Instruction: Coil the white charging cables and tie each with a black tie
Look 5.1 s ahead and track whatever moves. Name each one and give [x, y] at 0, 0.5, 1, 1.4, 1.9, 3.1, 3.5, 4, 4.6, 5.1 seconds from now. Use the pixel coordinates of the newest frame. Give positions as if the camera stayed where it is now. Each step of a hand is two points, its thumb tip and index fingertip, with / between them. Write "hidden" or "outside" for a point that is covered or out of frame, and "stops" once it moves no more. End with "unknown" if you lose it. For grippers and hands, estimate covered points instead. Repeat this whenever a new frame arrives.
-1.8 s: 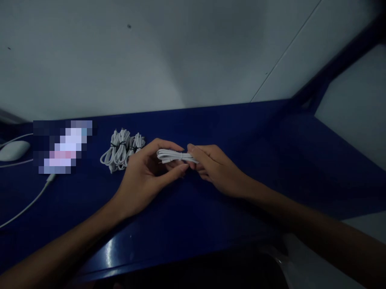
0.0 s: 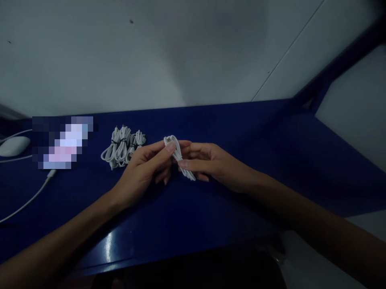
coiled white charging cable: [180, 158] [180, 158] [183, 153] [200, 141] [202, 142] [206, 140] [207, 141] [206, 141] [207, 138] hidden
coiled white charging cable: [139, 142] [139, 142] [139, 142] [139, 142] [139, 142] [139, 142] [139, 142] [136, 138] [157, 149] [172, 153]
black twist tie: hidden hidden hidden hidden hidden [137, 144] [137, 144] hidden hidden [173, 156]
left hand: [177, 143]/[190, 149] [178, 144]/[191, 143] [180, 147]/[189, 143] [181, 148]/[184, 138] [182, 149]/[184, 141] [185, 154]/[189, 150] [184, 156]/[187, 152] [148, 143]/[136, 149] [164, 147]/[154, 149] [178, 159]/[168, 160]
right hand: [177, 165]/[167, 157] [176, 169]/[175, 161] [177, 159]/[180, 155] [195, 141]/[204, 143] [197, 141]/[207, 142] [206, 138]/[211, 141] [207, 140]/[211, 144] [205, 135]/[212, 143] [206, 139]/[212, 143] [183, 149]/[184, 144]

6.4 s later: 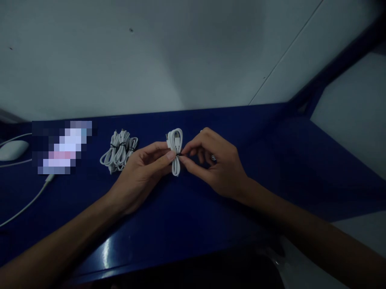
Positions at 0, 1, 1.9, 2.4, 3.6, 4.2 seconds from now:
left hand: [178, 152]/[182, 146] [183, 162]/[185, 144] [183, 162]/[182, 152] [181, 156]/[182, 149] [176, 151]/[183, 142] [173, 150]/[180, 142]
right hand: [183, 158]/[185, 158] [179, 163]/[182, 162] [178, 164]/[183, 166] [183, 157]/[182, 160] [183, 150]/[182, 152] [184, 153]/[184, 155]

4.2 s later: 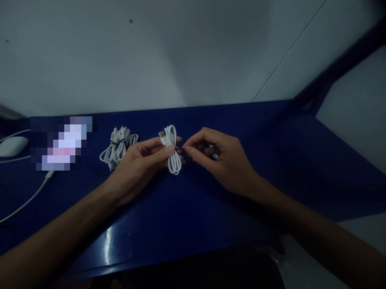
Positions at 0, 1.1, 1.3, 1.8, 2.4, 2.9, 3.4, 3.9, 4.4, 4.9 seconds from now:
left hand: [174, 147]/[181, 138] [179, 148]/[177, 139] [180, 151]/[173, 143] [184, 157]/[178, 147] [183, 153]/[188, 147] [181, 149]/[182, 139] [179, 149]/[182, 141] [178, 148]/[178, 138] [180, 149]/[175, 141] [183, 154]/[179, 145]

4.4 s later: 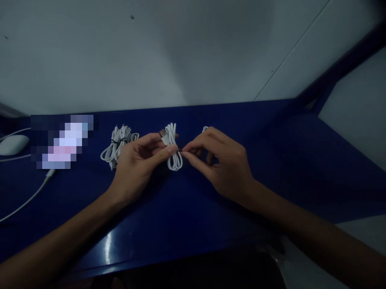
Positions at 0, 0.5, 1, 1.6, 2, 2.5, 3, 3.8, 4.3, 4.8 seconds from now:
coiled white charging cable: [173, 147] [173, 150] [175, 149] [172, 150] [174, 153] [174, 150] [175, 151] [167, 146] [149, 159] [149, 159]
black twist tie: [180, 150] hidden hidden [181, 150] [179, 153] [181, 150] [181, 149] [177, 158] [179, 146] [179, 150]
left hand: [181, 148]/[176, 140] [184, 154]/[179, 145] [183, 155]/[177, 142] [181, 149]/[180, 142] [181, 150]/[184, 142] [182, 147]/[182, 142] [181, 147]/[183, 141] [168, 137]/[175, 134] [166, 141]/[172, 139] [175, 142]/[175, 151]
right hand: [186, 152]/[184, 155] [183, 152]/[182, 155] [178, 156]/[181, 164] [188, 150]/[184, 153] [185, 156]/[181, 155] [191, 146]/[184, 155] [188, 149]/[184, 154] [181, 161]/[179, 164] [187, 148]/[185, 153] [188, 149]/[188, 153]

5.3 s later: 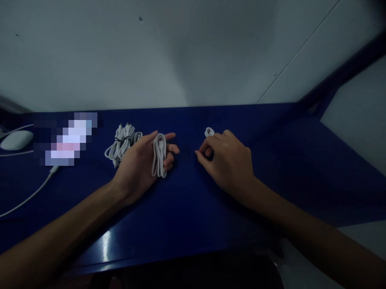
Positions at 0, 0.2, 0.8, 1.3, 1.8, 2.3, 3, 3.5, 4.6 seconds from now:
coiled white charging cable: [159, 156] [166, 155] [176, 157] [178, 153] [178, 148] [180, 154] [180, 151] [184, 149] [186, 152]
left hand: [160, 132]/[178, 135] [161, 136]/[180, 136] [185, 150]/[186, 137] [179, 144]/[176, 141] [171, 134]/[172, 147] [183, 145]/[184, 155] [186, 147]/[190, 155] [182, 139]/[185, 154] [184, 143]/[190, 141]
right hand: [198, 151]/[203, 156] [197, 150]/[202, 154] [180, 151]/[180, 155] [185, 145]/[187, 156] [189, 139]/[185, 146] [185, 145]/[176, 153] [182, 147]/[174, 155] [187, 136]/[180, 147] [186, 140]/[187, 156]

